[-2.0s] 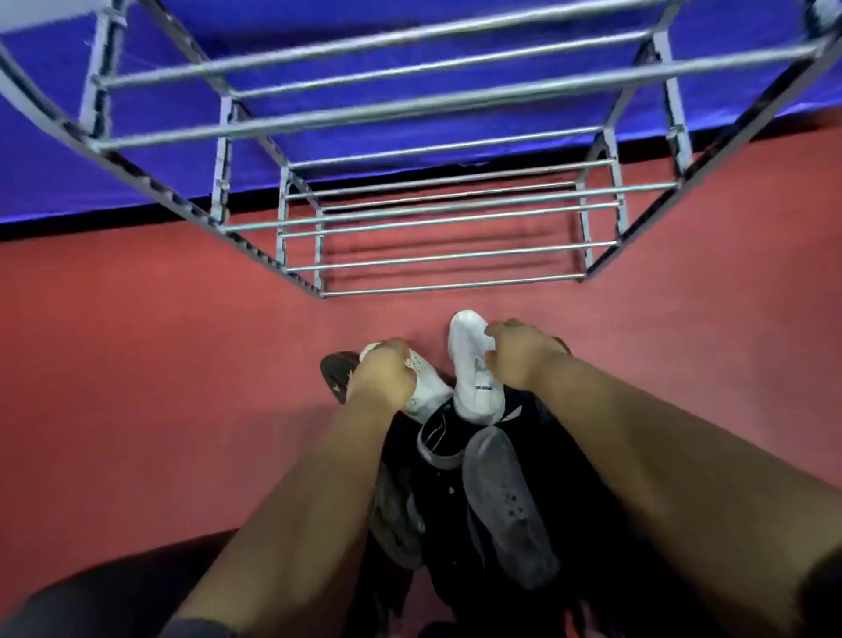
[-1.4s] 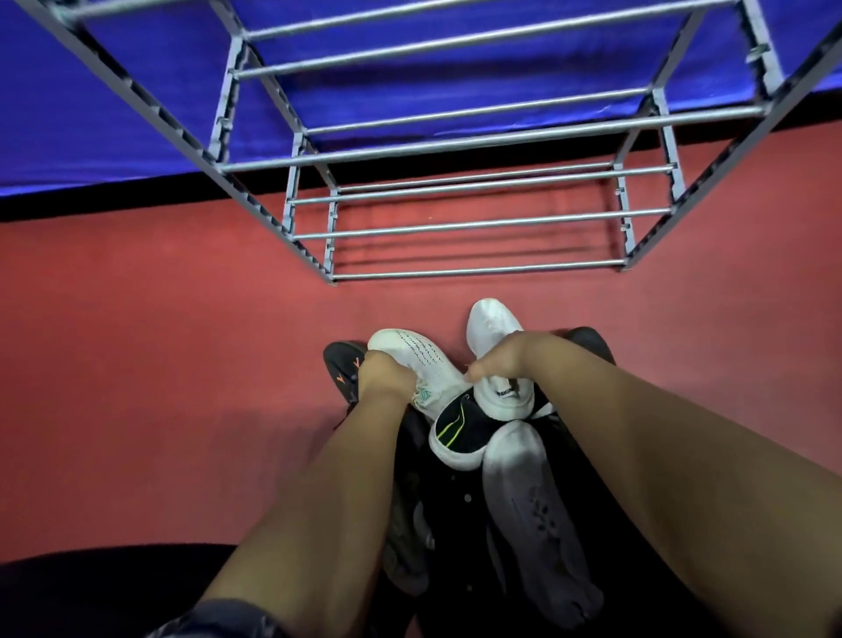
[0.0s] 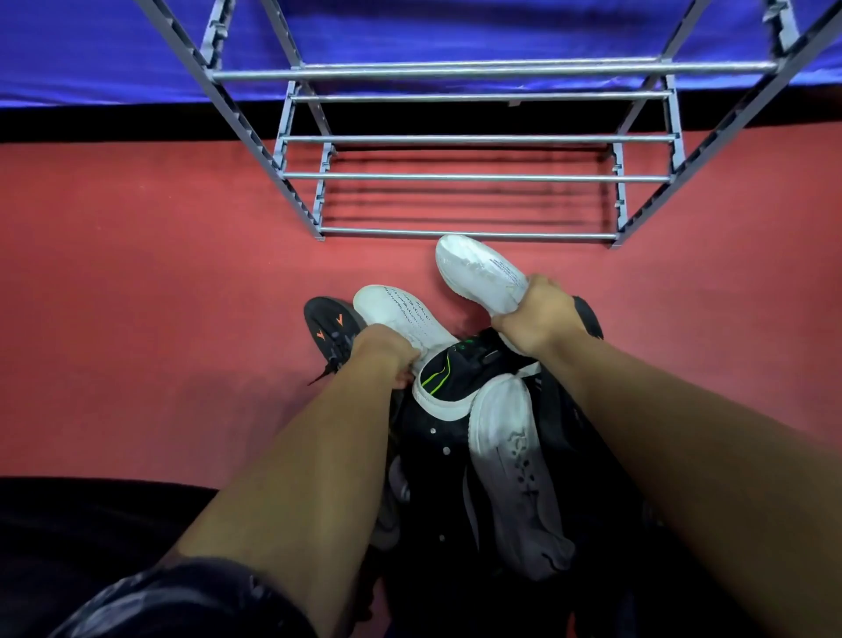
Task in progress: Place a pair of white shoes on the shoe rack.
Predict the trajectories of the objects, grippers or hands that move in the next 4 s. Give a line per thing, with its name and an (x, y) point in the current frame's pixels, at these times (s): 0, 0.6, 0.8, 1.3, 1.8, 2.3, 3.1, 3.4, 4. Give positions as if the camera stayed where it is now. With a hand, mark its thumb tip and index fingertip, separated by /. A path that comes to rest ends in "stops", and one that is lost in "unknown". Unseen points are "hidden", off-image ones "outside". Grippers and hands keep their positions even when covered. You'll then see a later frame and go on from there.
white chunky sneaker: (489, 284) (501, 268) (522, 264) (527, 293) (536, 284) (520, 295) (527, 290) (551, 266) (583, 167)
white chunky sneaker: (516, 474) (516, 474) (516, 474) (520, 485) (508, 387) (478, 350) (477, 378) (479, 245) (519, 171)
white knit sneaker with green accents: (405, 322) (426, 293) (418, 284) stops
left hand: (411, 355)/(408, 362) (421, 294)/(416, 306) (507, 357)/(483, 370) (489, 396)/(480, 393) (486, 291)/(493, 286) (448, 280)/(445, 281) (495, 349)/(476, 349) (504, 254)/(482, 260) (532, 198)/(501, 192)
right hand: (493, 319)/(524, 294) (500, 307)/(531, 289) (519, 305)/(558, 284) (528, 333)/(568, 311) (535, 320)/(552, 325) (526, 322)/(548, 318) (539, 313)/(554, 288) (573, 287)/(583, 254) (579, 203)/(590, 189)

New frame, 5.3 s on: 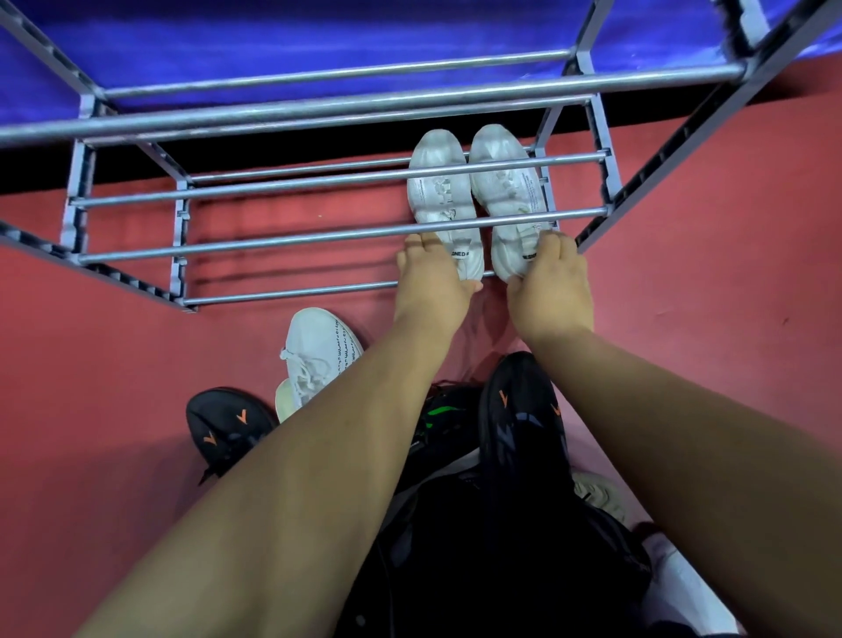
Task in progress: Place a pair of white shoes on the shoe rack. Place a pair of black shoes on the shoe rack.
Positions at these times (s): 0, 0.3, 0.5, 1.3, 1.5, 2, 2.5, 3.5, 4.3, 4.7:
black shoe with orange marks: (522, 431) (522, 431) (522, 431) (522, 431) (522, 431) (522, 431) (522, 431) (567, 397) (522, 351) (406, 359)
black and green sneaker: (442, 434) (442, 434) (442, 434) (393, 560) (439, 631) outside outside outside stops
black and green sneaker: (368, 609) (368, 609) (368, 609) (368, 609) (368, 609) (368, 609) (368, 609) (398, 596) (381, 600) (369, 591)
left hand: (479, 280)/(427, 238) (435, 292)/(429, 258) (412, 298)/(418, 280) (327, 479)/(325, 485) (263, 489)/(275, 487) (252, 558)/(229, 527) (224, 565)/(221, 563) (444, 518)/(407, 512) (349, 583)/(326, 569) (295, 587)/(309, 550)
right hand: (527, 280)/(541, 246) (532, 294)/(545, 248) (521, 299)/(545, 259) (362, 425)/(397, 435) (362, 453)/(397, 449) (321, 489)/(379, 443) (341, 472)/(381, 430) (532, 411)/(544, 408) (480, 471)/(516, 398) (383, 530)/(400, 416)

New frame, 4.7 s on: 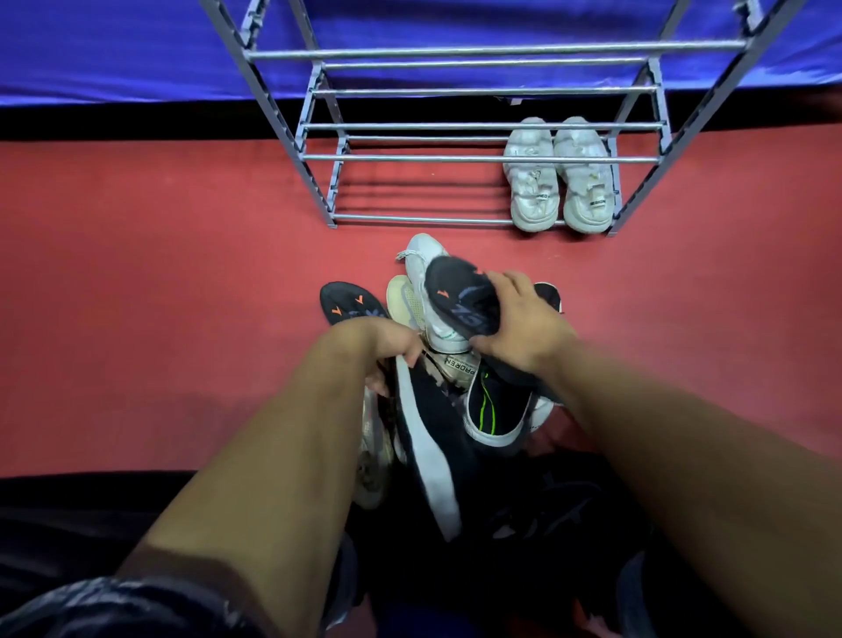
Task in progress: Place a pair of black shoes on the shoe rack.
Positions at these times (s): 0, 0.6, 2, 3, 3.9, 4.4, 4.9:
black shoe with orange marks: (351, 306) (351, 306) (315, 303) (378, 198) (372, 160) (366, 162) (361, 176)
black shoe with orange marks: (474, 306) (473, 279) (364, 314) (475, 191) (433, 166) (412, 172) (406, 178)
black and green sneaker: (434, 441) (365, 457) stops
left hand: (409, 368)/(412, 365) (429, 335)/(425, 343) (352, 359)/(335, 363) (401, 232)/(390, 237) (384, 194)/(348, 188) (372, 210)/(345, 197) (357, 246)/(353, 251)
right hand: (472, 344)/(491, 278) (463, 327)/(500, 287) (369, 351)/(389, 322) (471, 211)/(476, 226) (429, 218)/(446, 191) (404, 217)/(411, 201) (440, 211)/(437, 207)

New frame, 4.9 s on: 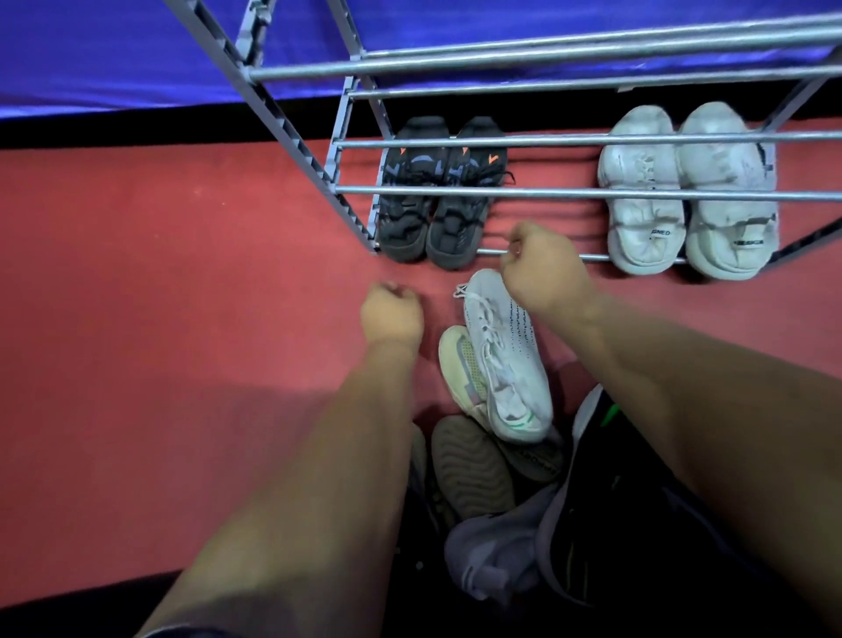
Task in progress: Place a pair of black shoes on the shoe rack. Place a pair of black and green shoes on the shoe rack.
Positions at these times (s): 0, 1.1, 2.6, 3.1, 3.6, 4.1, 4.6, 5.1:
black and green sneaker: (595, 487) (613, 500) (638, 409) (598, 386) (559, 435) (554, 413) (543, 377) (567, 186)
black and green sneaker: (414, 553) (415, 522) (531, 422) (536, 392) (444, 383) (437, 397) (415, 378) (359, 217)
left hand: (403, 292)/(398, 295) (400, 513)/(388, 495) (496, 325)/(485, 353) (487, 315)/(514, 340) (446, 397)/(441, 398) (508, 459)/(408, 430) (450, 447)/(402, 424) (380, 308)/(318, 268)
right hand: (513, 256)/(508, 245) (542, 472)/(654, 420) (611, 434)/(666, 386) (579, 436)/(631, 375) (555, 432)/(583, 402) (536, 491)/(584, 411) (553, 468)/(581, 400) (615, 307)/(678, 301)

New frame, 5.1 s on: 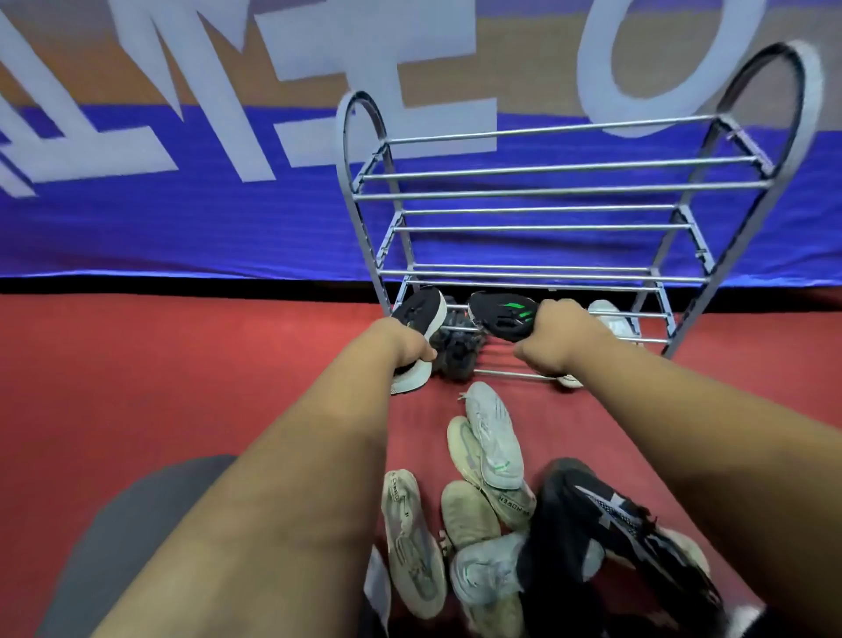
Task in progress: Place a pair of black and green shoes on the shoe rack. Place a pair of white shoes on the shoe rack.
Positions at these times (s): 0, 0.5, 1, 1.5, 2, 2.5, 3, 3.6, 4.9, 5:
black and green sneaker: (508, 317) (498, 303) (477, 284) (473, 288) (469, 292) stops
black and green sneaker: (417, 332) (428, 291) (429, 282) (426, 285) (425, 291) stops
white knit sneaker with green accents: (493, 434) (493, 434) (493, 434) (493, 434) (493, 434) (493, 434) (497, 433) (500, 433) (509, 423) (508, 421)
white knit sneaker with green accents: (493, 568) (493, 568) (493, 568) (493, 568) (493, 568) (493, 568) (493, 568) (493, 564) (443, 452) (444, 450)
left hand: (436, 354)/(405, 345) (441, 318)/(404, 308) (440, 304)/(411, 298) (436, 313)/(404, 301) (418, 325)/(397, 323) (479, 430)/(476, 438) (483, 503)/(473, 508) (476, 540)/(478, 534) (463, 482)/(414, 464) (458, 503)/(409, 459)
right hand: (520, 349)/(541, 348) (499, 329)/(517, 314) (465, 315)/(492, 299) (453, 328)/(484, 292) (470, 338)/(483, 310) (519, 422)/(523, 422) (512, 456)/(529, 439) (518, 462)/(535, 457) (516, 449)/(548, 434) (510, 458)/(548, 432)

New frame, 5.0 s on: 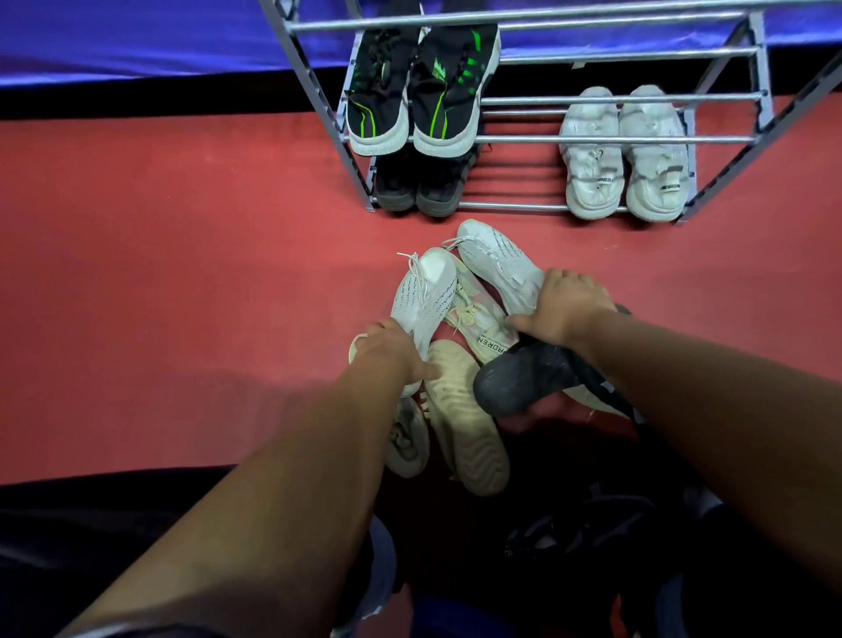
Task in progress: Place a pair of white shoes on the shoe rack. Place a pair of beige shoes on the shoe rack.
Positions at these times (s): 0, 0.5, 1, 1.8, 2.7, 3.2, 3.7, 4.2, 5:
white knit sneaker with green accents: (504, 270) (500, 253) (595, 223) (729, 76) (725, 49) (745, 46) (726, 82) stops
white knit sneaker with green accents: (422, 309) (424, 303) (523, 209) (614, 77) (650, 42) (662, 41) (646, 76) stops
beige knit sneaker: (479, 314) (479, 314) (479, 314) (479, 314) (479, 314) (479, 314) (479, 314) (465, 307) (456, 290)
beige knit sneaker: (407, 431) (407, 431) (407, 431) (407, 431) (407, 431) (407, 431) (407, 431) (398, 414) (404, 340)
left hand: (440, 370)/(380, 322) (437, 354)/(408, 336) (533, 277)/(496, 265) (641, 150)/(571, 148) (668, 129)/(620, 75) (613, 138)/(612, 103) (467, 303)/(458, 307) (401, 388)/(367, 337) (405, 326)/(367, 303)
right hand: (505, 316)/(555, 281) (505, 287)/(539, 267) (611, 255)/(647, 264) (716, 131)/(770, 115) (702, 118)/(746, 82) (700, 159)/(747, 107) (580, 310)/(590, 281) (506, 345)/(517, 329) (469, 339)/(495, 302)

